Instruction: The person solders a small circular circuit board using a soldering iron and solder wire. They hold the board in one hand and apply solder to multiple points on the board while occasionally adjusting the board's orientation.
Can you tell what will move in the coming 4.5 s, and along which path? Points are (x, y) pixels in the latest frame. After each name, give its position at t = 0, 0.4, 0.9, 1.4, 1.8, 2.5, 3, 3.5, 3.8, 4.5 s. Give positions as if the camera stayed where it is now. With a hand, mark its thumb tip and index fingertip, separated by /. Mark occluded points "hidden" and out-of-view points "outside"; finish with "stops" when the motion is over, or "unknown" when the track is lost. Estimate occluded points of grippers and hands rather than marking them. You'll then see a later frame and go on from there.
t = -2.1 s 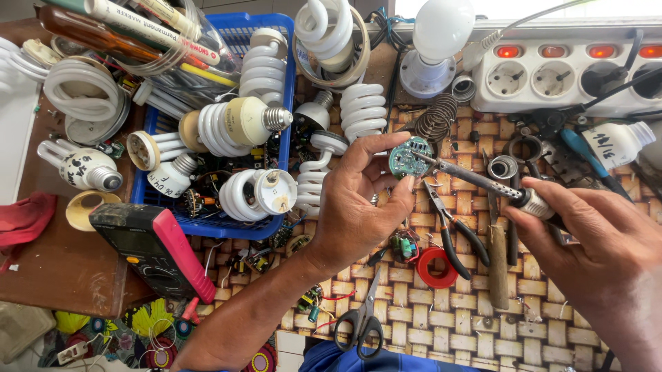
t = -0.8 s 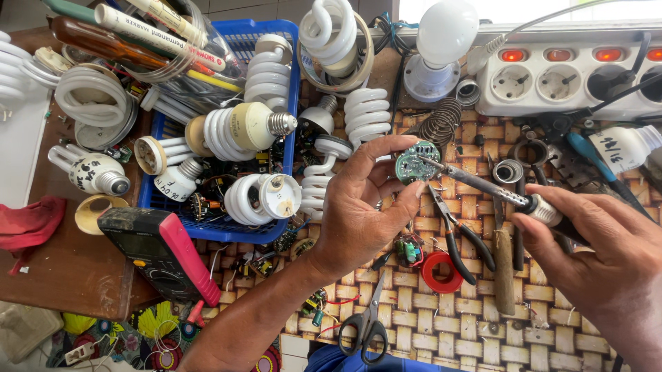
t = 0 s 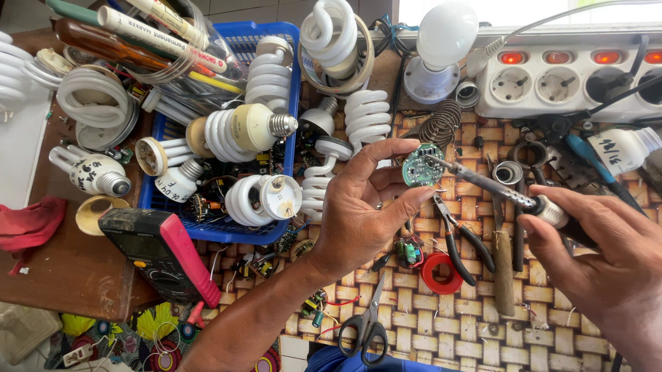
right hand: (528, 216)/(540, 190) (523, 220)/(535, 194) (522, 221)/(530, 196) (516, 223)/(527, 195) (516, 223)/(531, 193) (522, 224)/(532, 196) (523, 221)/(535, 193) (521, 219)/(533, 193) stops

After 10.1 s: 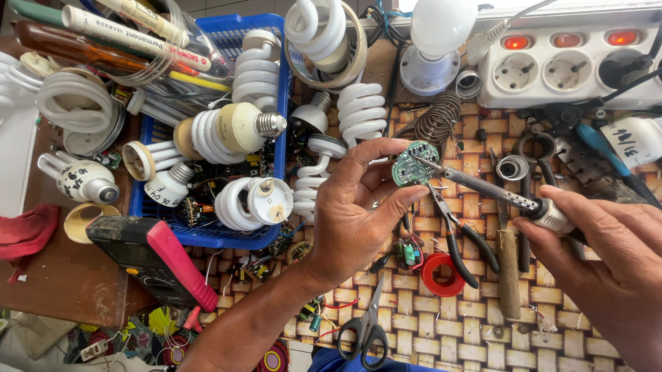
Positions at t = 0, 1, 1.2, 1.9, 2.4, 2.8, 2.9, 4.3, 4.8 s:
left hand: (423, 194)/(404, 149) (420, 190)/(402, 148) (416, 188)/(401, 146) (412, 186)/(400, 140) (412, 185)/(402, 142) (413, 187)/(403, 145) (413, 187)/(403, 145) (405, 188)/(408, 145) (406, 191)/(409, 146)

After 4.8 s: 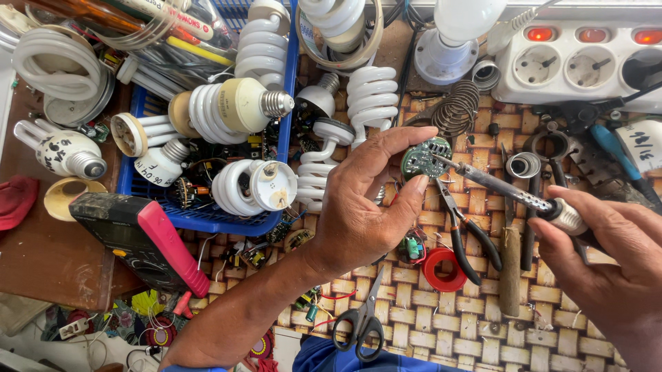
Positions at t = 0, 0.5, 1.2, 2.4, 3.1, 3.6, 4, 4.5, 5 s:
round green circuit board: (426, 159) (423, 159) (458, 211) (457, 204) (457, 219) (462, 228) (464, 232) (461, 222) (454, 220)
soldering iron: (540, 204) (562, 200) (530, 187) (547, 188) (617, 193) (549, 206) (535, 210) (541, 214) (563, 205)
left hand: (420, 182)/(427, 135) (423, 180)/(427, 132) (468, 249)/(478, 194) (466, 243)/(476, 182) (474, 246)/(474, 191) (488, 275)/(471, 209) (487, 279)/(474, 214) (479, 265)/(470, 207) (479, 258)/(468, 205)
right hand: (538, 220)/(557, 190) (559, 224)/(582, 185) (496, 217)/(494, 199) (501, 215)/(503, 205) (535, 209)/(548, 202) (486, 233)/(489, 223) (481, 240)/(480, 229) (489, 241)/(494, 239) (500, 230)/(504, 226)

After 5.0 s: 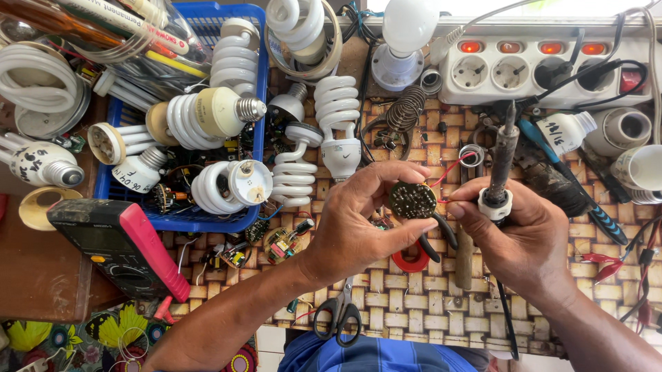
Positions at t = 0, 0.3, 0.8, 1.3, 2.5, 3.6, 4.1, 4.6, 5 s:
round green circuit board: (413, 200) (414, 204) (415, 205) (413, 197) (429, 202) (432, 207) (428, 203) (427, 202) (398, 177)
soldering iron: (499, 182) (503, 176) (502, 175) (505, 181) (500, 175) (504, 172) (500, 181) (498, 174) (477, 173)
left hand: (433, 227)/(419, 182) (433, 230)/(418, 185) (437, 234)/(416, 185) (428, 222)/(427, 175) (437, 233)/(431, 176) (425, 235)/(434, 182) (432, 231)/(421, 187) (430, 225)/(433, 175) (413, 205)/(399, 157)
right hand: (452, 207)/(456, 205) (454, 202)/(459, 199) (456, 196)/(461, 195) (458, 201)/(454, 200) (457, 203)/(455, 196) (461, 200)/(458, 191) (456, 208)/(456, 198) (456, 202)/(457, 194) (487, 191)/(463, 168)

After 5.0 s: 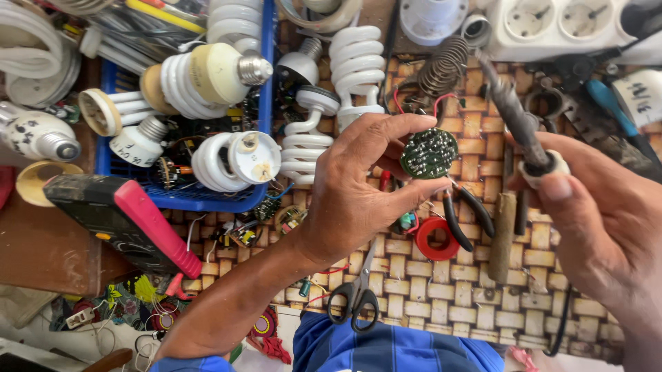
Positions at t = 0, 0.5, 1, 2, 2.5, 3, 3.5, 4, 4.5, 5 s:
round green circuit board: (429, 153) (388, 116) (385, 112) (382, 119) (382, 121) stops
soldering iron: (532, 148) (544, 168) (523, 157) (512, 156) stops
left hand: (445, 187)/(432, 128) (413, 140)/(372, 87) (416, 142)/(370, 78) (405, 139)/(368, 87) (407, 143)/(370, 96) (408, 145)/(368, 104) (410, 145)/(369, 102) stops
right hand: (544, 172)/(511, 141) (541, 194)/(553, 150) (523, 174)/(538, 141) (516, 168)/(527, 144) (514, 168)/(528, 145) (514, 165)/(525, 145) (514, 171)/(526, 152) stops

